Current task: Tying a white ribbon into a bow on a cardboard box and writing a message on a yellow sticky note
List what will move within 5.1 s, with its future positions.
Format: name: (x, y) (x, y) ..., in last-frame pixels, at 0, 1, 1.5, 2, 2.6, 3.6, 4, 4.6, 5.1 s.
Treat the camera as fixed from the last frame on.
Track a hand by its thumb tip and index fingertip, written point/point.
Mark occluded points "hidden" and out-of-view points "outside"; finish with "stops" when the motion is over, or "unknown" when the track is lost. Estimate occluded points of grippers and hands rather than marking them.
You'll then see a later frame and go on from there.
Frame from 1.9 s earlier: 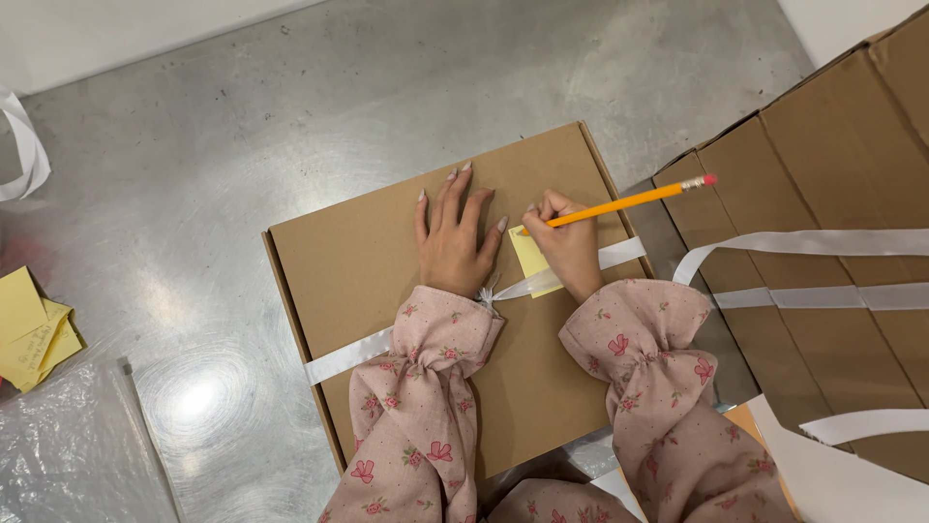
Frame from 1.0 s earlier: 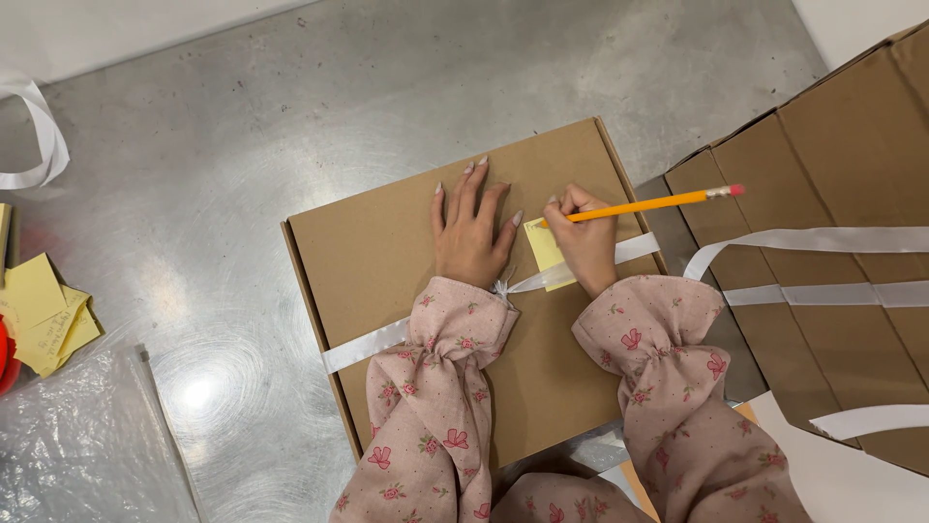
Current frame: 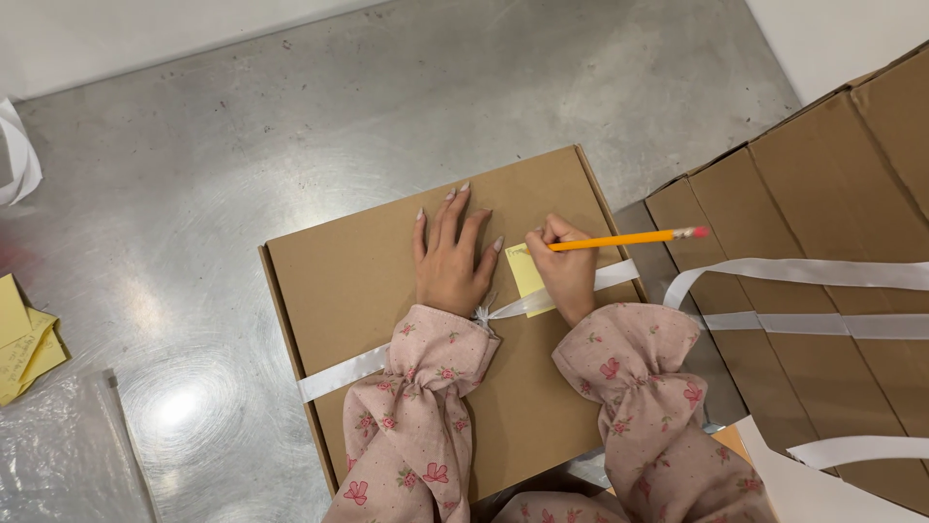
yellow pencil with pink eraser: (618, 240) (648, 230) (638, 215) (634, 223) (625, 221) (623, 214) stops
right hand: (536, 233)/(549, 251) (557, 225)/(575, 241) (540, 215)/(562, 231) (539, 216)/(560, 235) stops

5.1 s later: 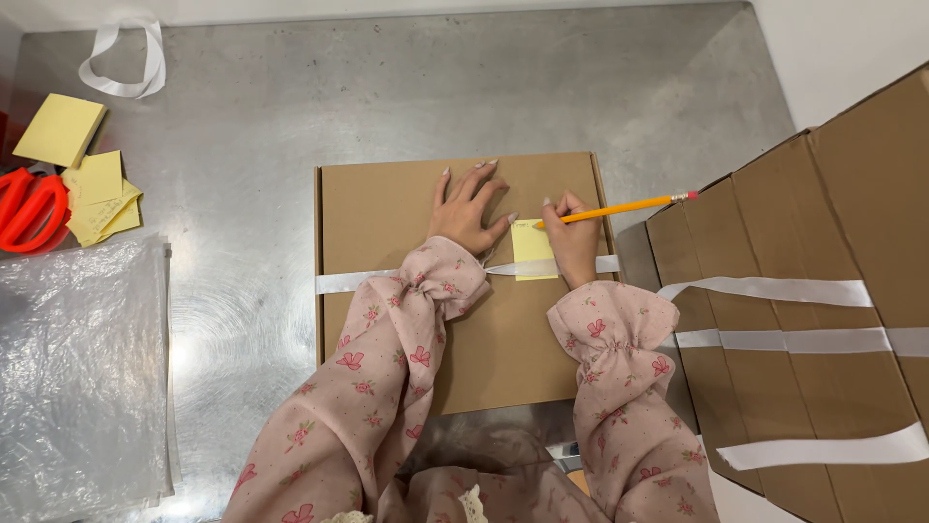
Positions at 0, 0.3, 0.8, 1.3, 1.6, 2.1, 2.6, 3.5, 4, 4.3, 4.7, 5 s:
yellow pencil with pink eraser: (615, 209) (612, 213) (614, 216) (611, 220) (614, 214) (618, 216) (615, 219) (598, 213) (593, 213) (593, 214) (592, 215) (601, 213)
right hand: (548, 203)/(556, 221) (542, 198)/(552, 220) (548, 203)/(556, 222) (551, 209)/(557, 226) (553, 210)/(561, 226) (559, 211)/(565, 227) (560, 213)/(567, 228) (530, 209)/(540, 228) (525, 211)/(539, 229) (522, 211)/(534, 230) (527, 216)/(538, 231) (535, 214)/(545, 230)

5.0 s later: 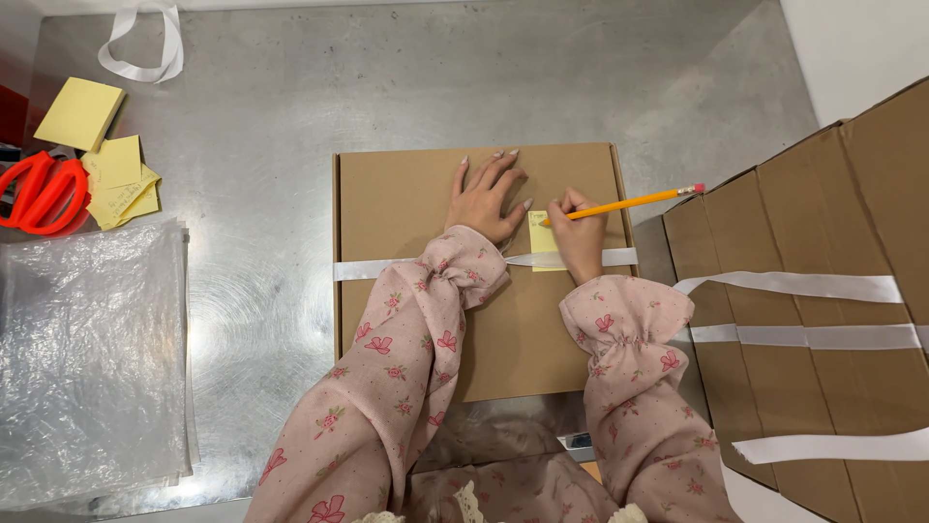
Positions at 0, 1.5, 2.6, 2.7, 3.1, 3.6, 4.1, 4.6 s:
yellow pencil with pink eraser: (621, 203) (633, 209) (635, 210) (635, 209) (637, 213) (639, 213) (679, 227) (602, 350)
left hand: (527, 207)/(522, 179) (529, 208)/(525, 179) (530, 208)/(524, 179) (530, 207)/(525, 179) (529, 208)/(524, 178) (528, 208)/(523, 178) (532, 209)/(526, 185) (452, 339)/(490, 340)
right hand: (554, 204)/(564, 220) (562, 206)/(572, 222) (567, 211)/(577, 225) (568, 210)/(577, 225) (572, 208)/(580, 222) (578, 209)/(582, 222) (598, 199)/(614, 221) (517, 326)/(545, 351)

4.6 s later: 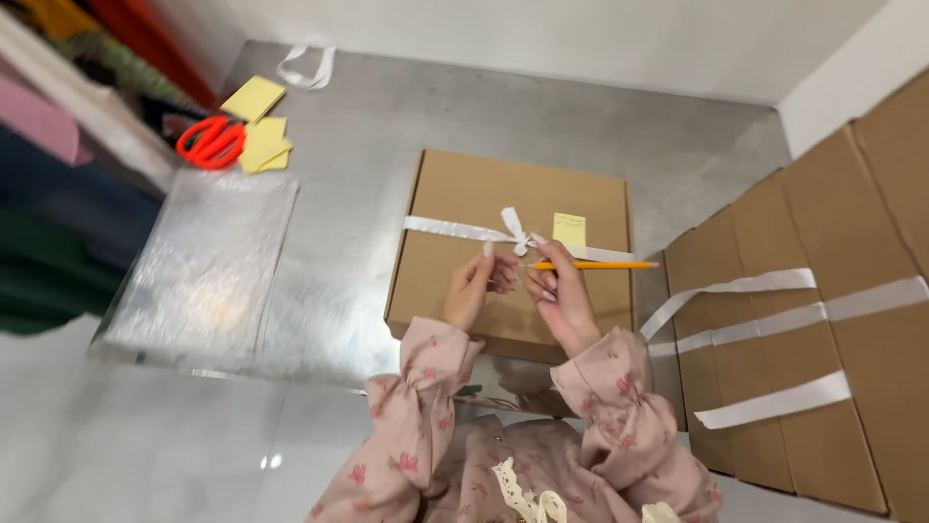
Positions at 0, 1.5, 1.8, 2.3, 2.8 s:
yellow pencil with pink eraser: (592, 266) (295, 133) (262, 124) stops
left hand: (489, 250)/(515, 261) (206, 203)/(217, 203) (191, 205)/(210, 213) (256, 181)/(262, 175) (347, 187)/(357, 193)
right hand: (537, 239)/(553, 262) (281, 162)/(285, 140) (244, 173)/(258, 145) (403, 219)/(408, 196) (588, 298)/(637, 281)

